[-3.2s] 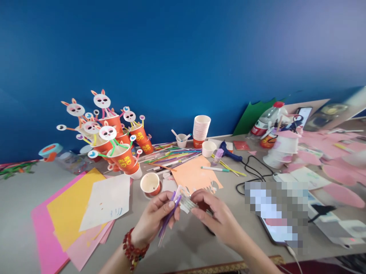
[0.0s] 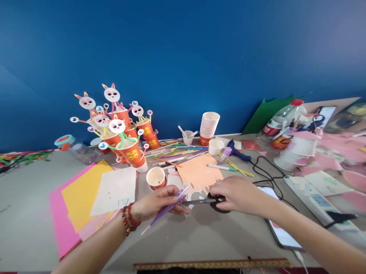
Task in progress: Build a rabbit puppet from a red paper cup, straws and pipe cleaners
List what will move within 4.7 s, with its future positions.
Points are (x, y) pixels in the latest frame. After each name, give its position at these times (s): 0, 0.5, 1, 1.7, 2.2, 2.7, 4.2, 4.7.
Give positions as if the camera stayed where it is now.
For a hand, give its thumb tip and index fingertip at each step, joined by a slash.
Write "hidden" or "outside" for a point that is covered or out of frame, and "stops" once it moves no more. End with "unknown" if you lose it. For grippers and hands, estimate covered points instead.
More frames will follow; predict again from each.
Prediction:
bundle of purple and pink straws: (167, 209) (164, 210) (163, 212) (164, 212) (165, 211) (163, 211) (178, 210) (177, 211)
black-handled scissors: (208, 201) (214, 204) (222, 206) stops
small roll of clear tape: (183, 207) (180, 200) (182, 204) (182, 204) (182, 205) (183, 206) (230, 178) (230, 178)
left hand: (179, 198)/(182, 199) (174, 196)/(178, 196) (174, 195)/(176, 196) (175, 195)/(177, 197) (176, 195)/(177, 197) (172, 196)/(177, 199) (183, 197)/(188, 201) (183, 198)/(188, 202)
right hand: (220, 201)/(221, 202) (225, 211)/(224, 208) (192, 207)/(186, 207) (188, 204)/(185, 207) (188, 205)/(186, 209) (191, 203)/(190, 207) (196, 203)/(194, 198) (197, 198)/(198, 200)

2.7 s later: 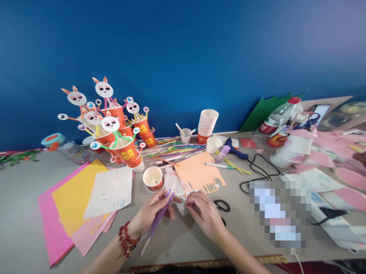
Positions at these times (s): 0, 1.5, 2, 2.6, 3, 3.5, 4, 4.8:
bundle of purple and pink straws: (161, 213) (176, 212) (176, 214) (175, 211) (176, 210) (176, 210) (176, 215) (178, 210)
small roll of clear tape: (181, 207) (229, 178) stops
left hand: (170, 197)/(174, 199) (182, 199)/(186, 203) (182, 199)/(186, 204) (179, 197)/(181, 201) (181, 195)/(183, 200) (180, 193)/(181, 194) (178, 200)/(181, 201) (175, 196)/(188, 202)
right hand: (189, 203)/(188, 207) (195, 205)/(193, 199) (196, 199)/(197, 201) (195, 197)/(195, 198) (197, 196)/(196, 199) (193, 195)/(196, 197) (196, 188)/(193, 189) (185, 195)/(189, 198)

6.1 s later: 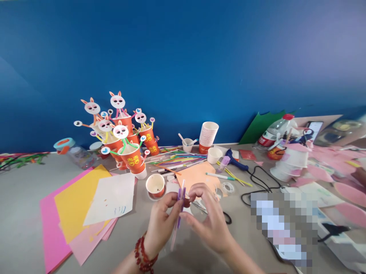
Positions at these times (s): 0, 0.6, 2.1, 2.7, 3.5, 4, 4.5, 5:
bundle of purple and pink straws: (180, 209) (180, 211) (182, 223) (181, 217) (181, 211) stops
left hand: (183, 199)/(185, 202) (182, 200)/(185, 207) (182, 201)/(188, 214) (182, 197)/(183, 206) (184, 201)/(181, 200) (184, 208)/(182, 206) (183, 210)/(180, 211) (184, 211)/(182, 214)
right hand: (184, 207)/(189, 200) (187, 195)/(188, 201) (187, 199)/(191, 204) (185, 198)/(188, 200) (181, 196)/(185, 197) (181, 196)/(186, 198) (179, 191)/(185, 198) (179, 189)/(185, 201)

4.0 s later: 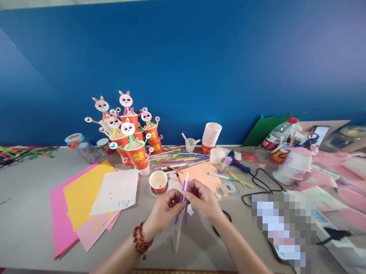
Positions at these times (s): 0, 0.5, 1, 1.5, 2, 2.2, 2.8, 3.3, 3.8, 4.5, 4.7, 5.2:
bundle of purple and pink straws: (183, 204) (183, 205) (182, 206) (193, 193) (200, 190) (201, 190) (205, 200) (213, 218) (203, 224) (200, 210) (193, 213) (192, 205)
red paper cup: (158, 183) (158, 183) (158, 183) (158, 183) (157, 179) (159, 186) (175, 226) (176, 229) (177, 227) (176, 228) (178, 227) (179, 223)
left hand: (186, 203)/(184, 201) (185, 205)/(182, 206) (186, 205)/(184, 208) (157, 189)/(150, 173) (156, 180)/(153, 168) (153, 180)/(156, 169) (159, 266)/(176, 199) outside/(179, 205) outside/(181, 202) outside/(178, 203) outside/(181, 203) (159, 255)/(180, 200)
right hand: (183, 191)/(188, 193) (181, 186)/(187, 193) (182, 184)/(186, 196) (196, 173)/(194, 178) (204, 175)/(204, 177) (209, 174)/(208, 175) unknown

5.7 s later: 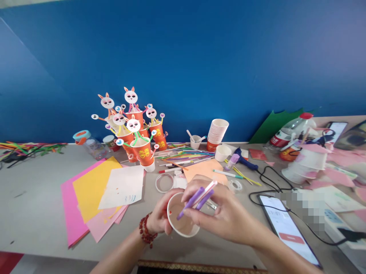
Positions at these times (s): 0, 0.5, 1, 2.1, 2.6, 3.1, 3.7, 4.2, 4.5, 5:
bundle of purple and pink straws: (197, 199) (191, 199) (191, 203) (180, 194) (189, 183) (192, 187) (209, 212) (213, 212) (205, 198) (193, 180)
red paper cup: (183, 215) (182, 214) (180, 212) (181, 206) (186, 203) (187, 202) (188, 205) (191, 207) (189, 204) (191, 207)
left hand: (167, 235)/(184, 194) (170, 234)/(184, 194) (172, 231)/(182, 191) (171, 225)/(177, 185) (181, 220)/(187, 185) (189, 228)/(186, 185) (198, 236)/(186, 187) (203, 237)/(189, 189) (198, 234)/(187, 186) (187, 221)/(189, 185)
right hand: (189, 207)/(185, 207) (185, 207)/(183, 210) (180, 208)/(185, 211) (186, 209)/(185, 203) (192, 194)/(191, 196) (195, 195)/(191, 196) (192, 194)/(199, 199) (193, 194)/(206, 203) (196, 194)/(205, 203) (196, 195)/(194, 197)

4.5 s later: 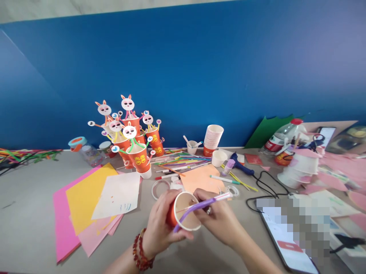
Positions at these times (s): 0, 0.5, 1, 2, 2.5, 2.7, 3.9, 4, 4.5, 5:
bundle of purple and pink straws: (200, 205) (188, 188) (193, 192) (185, 189) (182, 187) (181, 187) (187, 192) (183, 190) (176, 191) (177, 189)
red paper cup: (185, 212) (186, 216) (186, 216) (182, 216) (179, 214) (178, 215) (184, 223) (182, 220) (177, 220) (175, 217)
left hand: (193, 244)/(182, 194) (182, 231)/(184, 192) (182, 235)/(186, 194) (175, 221)/(180, 192) (169, 211)/(177, 192) (169, 211)/(177, 191) (170, 212)/(183, 201) (168, 212)/(181, 202) (171, 224)/(189, 203) (168, 219)/(186, 212)
right hand: (192, 202)/(201, 211) (191, 203)/(189, 205) (194, 206)/(192, 209) (189, 207)/(189, 212) (189, 205)/(188, 211) (192, 204)/(191, 207) (184, 199)/(186, 195) (190, 197)/(189, 191) (195, 213)/(199, 224) (199, 204)/(201, 217)

